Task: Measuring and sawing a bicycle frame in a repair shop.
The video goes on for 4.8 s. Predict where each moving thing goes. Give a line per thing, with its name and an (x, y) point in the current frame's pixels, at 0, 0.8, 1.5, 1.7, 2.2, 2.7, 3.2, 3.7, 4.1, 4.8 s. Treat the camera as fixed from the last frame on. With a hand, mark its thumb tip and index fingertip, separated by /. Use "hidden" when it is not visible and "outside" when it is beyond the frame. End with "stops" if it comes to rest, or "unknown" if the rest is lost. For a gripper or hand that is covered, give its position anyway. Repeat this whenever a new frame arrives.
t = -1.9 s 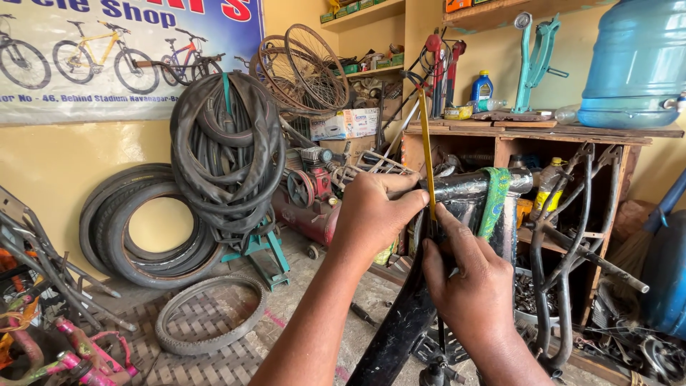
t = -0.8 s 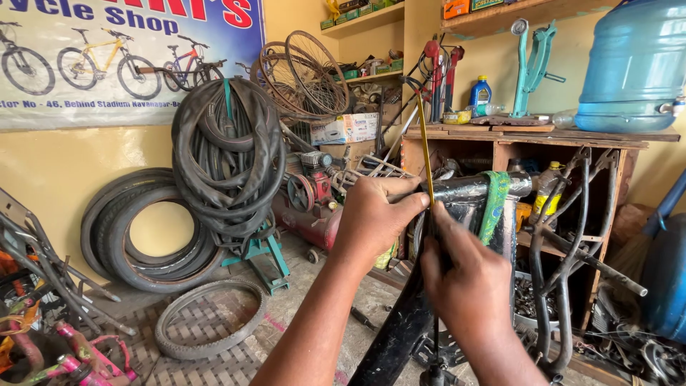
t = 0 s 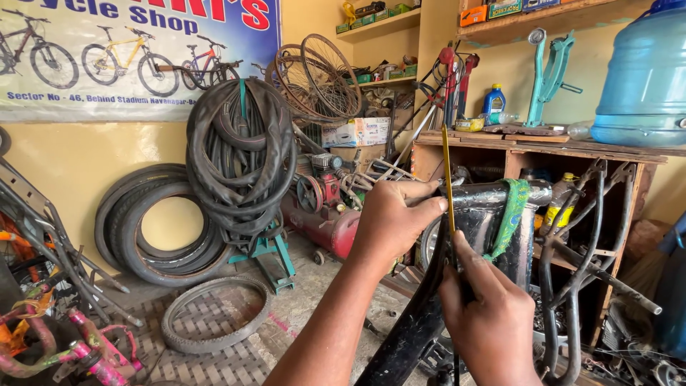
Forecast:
yellow and black hacksaw blade: (452, 241) (451, 224) (458, 249) (455, 224) (455, 220) (543, 287) (549, 286) (550, 289) (530, 290) (545, 282)
black bicycle frame: (439, 289) (440, 291) (441, 293) (441, 293) (443, 294) (451, 291) (447, 282) (459, 286) (434, 291) (435, 291)
left hand: (442, 202)/(437, 186) (441, 204)/(438, 187) (444, 201)/(438, 186) (444, 202)/(439, 187) (444, 204)/(438, 187) (439, 192)/(436, 201) (435, 214)/(424, 179) (445, 267)/(419, 212) (419, 274)/(393, 224) (419, 273)/(410, 239)
right hand: (449, 268)/(458, 229) (452, 260)/(458, 218) (459, 273)/(463, 233) (457, 256)/(461, 214) (461, 252)/(465, 209) (531, 308)/(555, 280) (536, 308)/(561, 280) (537, 312)/(559, 282) (523, 318)/(541, 287) (533, 306)/(552, 275)

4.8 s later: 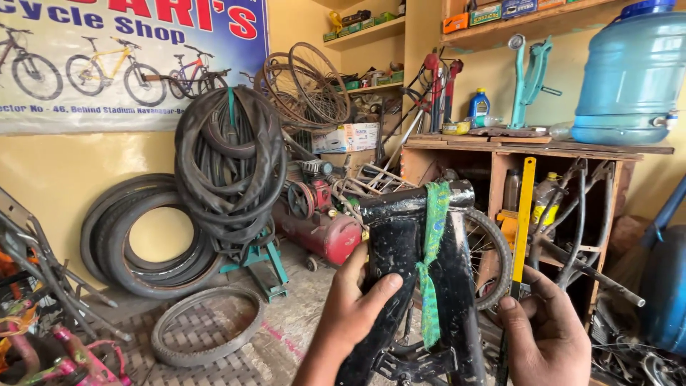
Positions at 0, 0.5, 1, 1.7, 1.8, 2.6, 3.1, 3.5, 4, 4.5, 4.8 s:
yellow and black hacksaw blade: (518, 279) (563, 277) (564, 291) (493, 314) (481, 310) (522, 297) (511, 262) (456, 241) (430, 228) stops
black bicycle frame: (413, 292) (443, 300) (437, 308) (426, 295) (425, 295) (442, 300) (442, 298) (418, 293) (407, 286) stops
left hand: (396, 274)/(389, 243) (450, 275)/(436, 249) (474, 275)/(441, 246) (457, 264)/(391, 246) (448, 257)/(391, 236) (438, 185)/(435, 178) (439, 196)/(430, 188) (419, 197)/(407, 180) (416, 195)/(406, 182) stops
right hand: (507, 302)/(524, 272) (546, 298)/(575, 264) (552, 309)/(577, 275) (470, 361)/(483, 328) (466, 359)/(478, 325) (505, 333)/(505, 314) (502, 288)/(512, 272) (451, 268)/(470, 239) (425, 267)/(442, 221) stops

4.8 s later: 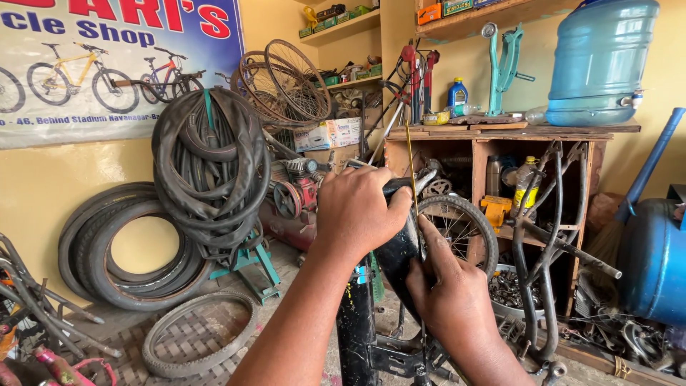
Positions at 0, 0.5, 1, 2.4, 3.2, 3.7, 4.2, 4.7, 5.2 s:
yellow and black hacksaw blade: (417, 223) (419, 229) (416, 207) (557, 367) (525, 382) outside outside hidden hidden
black bicycle frame: (397, 285) (397, 285) (395, 285) (427, 319) (431, 317) (435, 335) (439, 349) (421, 311) (428, 292)
plastic-wrapped bicycle fork: hidden hidden hidden hidden hidden outside outside (642, 249) (486, 171)
right hand: (415, 267)/(425, 217) (416, 269)/(425, 219) (420, 250)/(422, 199) outside/(582, 378) outside outside outside (647, 259)/(636, 278) (459, 173)/(463, 167)

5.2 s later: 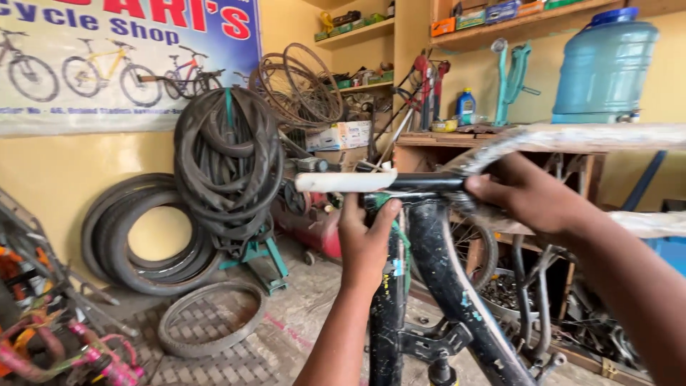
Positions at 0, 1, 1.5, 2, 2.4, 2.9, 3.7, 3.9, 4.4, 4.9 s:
black bicycle frame: (437, 292) (431, 291) (431, 291) (429, 281) (417, 281) (416, 288) (420, 286) (420, 284) (422, 283) (437, 283)
plastic-wrapped bicycle fork: (498, 182) (497, 181) (523, 219) (557, 269) (592, 281) (613, 239) (626, 206) (618, 196) (581, 174) (518, 187)
left hand: (397, 203)/(381, 182) (368, 201)/(355, 185) (401, 256)/(389, 237) (395, 293)/(387, 288) (378, 286)/(375, 286) (374, 286)/(375, 288) (382, 283)/(380, 283) (383, 282)/(380, 282) (383, 283)/(381, 280) (402, 285)/(398, 281)
right hand: (473, 182)/(476, 177) (466, 181)/(460, 179) (505, 201)/(498, 208) (539, 261)/(536, 260) (578, 274)/(565, 282) (594, 243)/(607, 237) (615, 206)/(638, 185) (591, 199)/(595, 204) (552, 178)/(553, 177) (477, 201)/(471, 174)

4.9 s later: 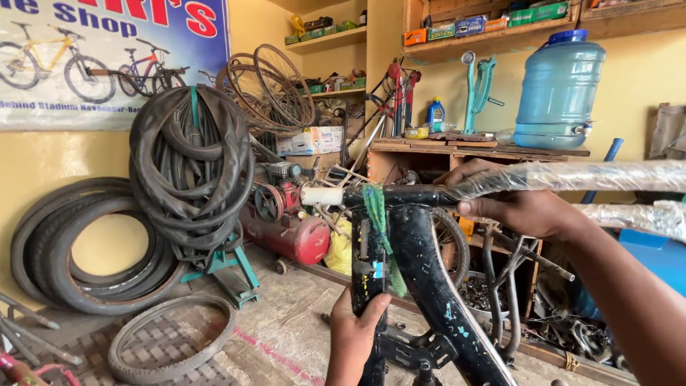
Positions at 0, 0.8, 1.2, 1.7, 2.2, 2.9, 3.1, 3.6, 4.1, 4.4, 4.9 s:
black bicycle frame: (420, 292) (429, 299) (434, 297) (434, 293) (433, 284) (427, 296) (427, 298) (445, 293) (430, 269) (441, 266) (435, 265)
plastic-wrapped bicycle fork: (498, 195) (512, 201) (516, 200) (517, 198) (519, 189) (503, 209) (504, 214) (531, 197) (516, 184) (524, 176) (519, 177)
left hand: (386, 295)/(381, 292) (392, 235)/(334, 193) (390, 223)/(363, 190) (380, 226)/(363, 188) (353, 224)/(360, 173) (345, 189)/(349, 203) (342, 192)/(350, 207) (401, 227)/(391, 220) (405, 247)/(387, 242) (408, 283)/(396, 277) (409, 291)/(392, 290)
right hand: (460, 209)/(453, 183) (479, 209)/(469, 182) (477, 213)/(467, 190) (482, 215)/(470, 192) (510, 242)/(519, 211) (494, 180)/(499, 165) (499, 184)/(496, 176) (502, 319)/(505, 301) (635, 285)/(588, 274) (472, 321)/(485, 289) (456, 330)/(485, 301)

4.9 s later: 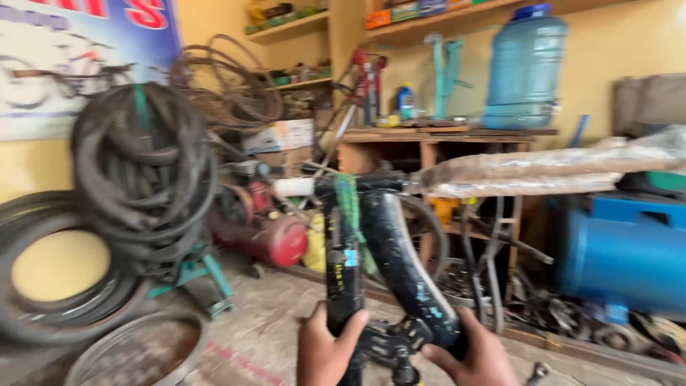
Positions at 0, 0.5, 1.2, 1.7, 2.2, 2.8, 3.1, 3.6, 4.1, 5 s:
black bicycle frame: (392, 279) (391, 280) (397, 292) (401, 288) (388, 284) (385, 286) (384, 282) (392, 307) (421, 332) (424, 356)
plastic-wrapped bicycle fork: (472, 178) (446, 179) (441, 180) (451, 180) (449, 171) (451, 174) (448, 171) (415, 184) (435, 197) hidden
left hand: (363, 314)/(347, 312) (337, 315)/(329, 327) (340, 318)/(340, 333) (307, 286)/(284, 263) (337, 201)/(307, 180) (339, 196)/(304, 187) (328, 199)/(305, 179) (343, 193)/(345, 180) (400, 191)/(392, 196) (441, 203)/(430, 213)
right hand: (419, 349)/(449, 311) (420, 347)/(449, 308) (427, 357)/(451, 321) (432, 361)/(458, 317) (420, 352)/(446, 309) (423, 353)/(439, 312) (427, 358)/(442, 322) (462, 349)/(480, 316) (451, 370)/(459, 340) (440, 352)/(442, 322)

